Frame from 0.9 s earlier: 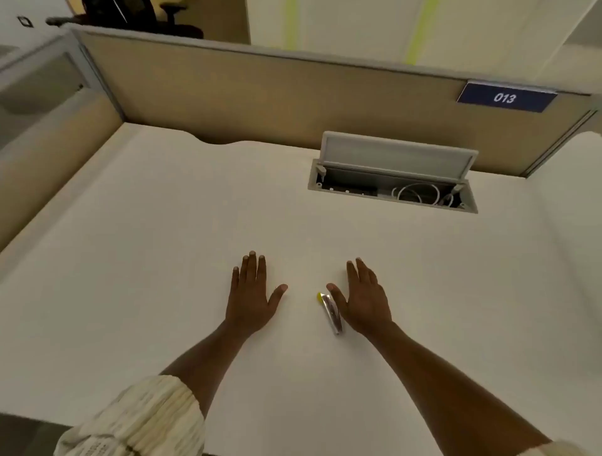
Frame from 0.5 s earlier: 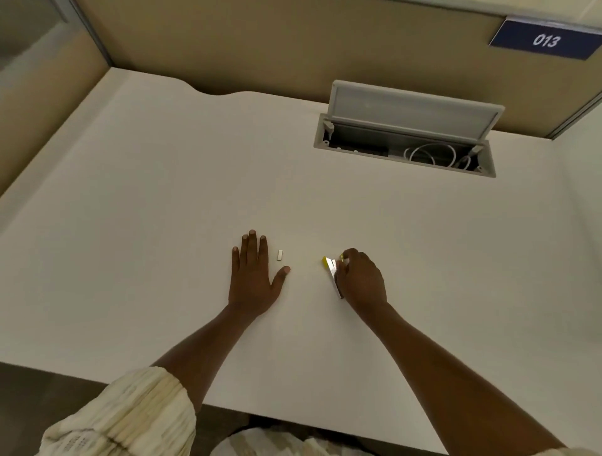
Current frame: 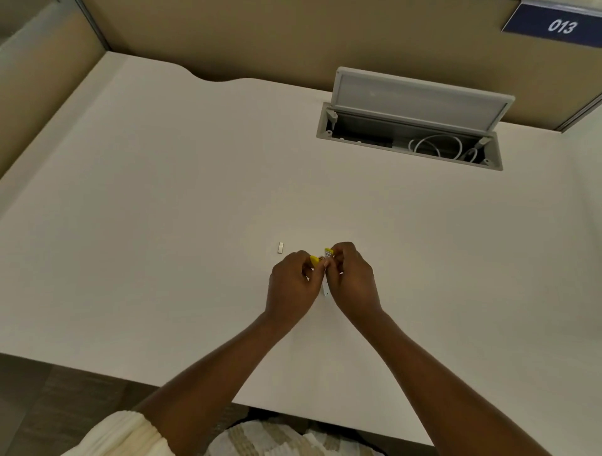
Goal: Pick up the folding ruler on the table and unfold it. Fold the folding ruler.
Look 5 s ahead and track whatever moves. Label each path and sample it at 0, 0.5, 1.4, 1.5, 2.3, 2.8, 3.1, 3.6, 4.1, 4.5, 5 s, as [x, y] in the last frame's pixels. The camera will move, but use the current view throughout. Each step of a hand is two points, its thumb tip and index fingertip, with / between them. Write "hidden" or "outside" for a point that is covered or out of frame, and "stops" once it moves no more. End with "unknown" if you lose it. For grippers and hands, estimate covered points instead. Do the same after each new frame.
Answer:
silver stapler with yellow tips: [324, 270] [325, 264] [329, 287] [331, 289] [335, 298] [334, 301] [336, 303] [338, 307] [342, 307] [339, 302] [329, 303]
small strip of staples: [280, 247] [280, 247] [280, 247] [280, 247] [280, 247] [280, 247] [280, 247] [280, 247] [297, 250] [316, 254] hidden
left hand: [324, 259]/[313, 270] [314, 273]/[304, 281] [321, 262]/[325, 235] [323, 256]/[327, 229] [324, 258]/[323, 256] [322, 274]/[322, 276] [327, 299]/[329, 298] [273, 250]/[277, 234] [271, 247]/[274, 248] [310, 248]/[310, 247] [319, 265]/[324, 266]
right hand: [330, 259]/[330, 254] [343, 240]/[332, 248] [331, 240]/[309, 244] [330, 240]/[310, 248] [334, 241]/[313, 247] [328, 249]/[323, 268] [328, 248]/[314, 256] [333, 261]/[316, 269] [336, 260]/[319, 268] [333, 255]/[316, 264] [325, 255]/[306, 258]

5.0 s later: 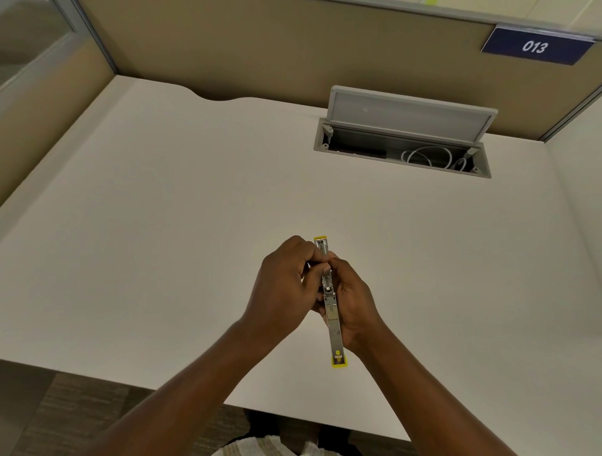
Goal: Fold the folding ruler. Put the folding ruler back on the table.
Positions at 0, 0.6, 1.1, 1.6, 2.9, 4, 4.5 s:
silver stapler with yellow tips: [330, 299] [332, 303] [323, 320] [329, 318] [312, 294] [326, 279] [326, 279]
left hand: [320, 263]/[325, 264] [318, 284]/[331, 265] [314, 286]/[320, 282] [309, 305]/[319, 260] [322, 275]/[321, 273] [296, 284]/[286, 251] [298, 285]/[288, 253]
right hand: [325, 256]/[307, 258] [324, 266]/[313, 271] [320, 274]/[304, 279] [330, 263]/[307, 274] [331, 267]/[287, 293] [332, 292]/[334, 277] [321, 281]/[333, 269]

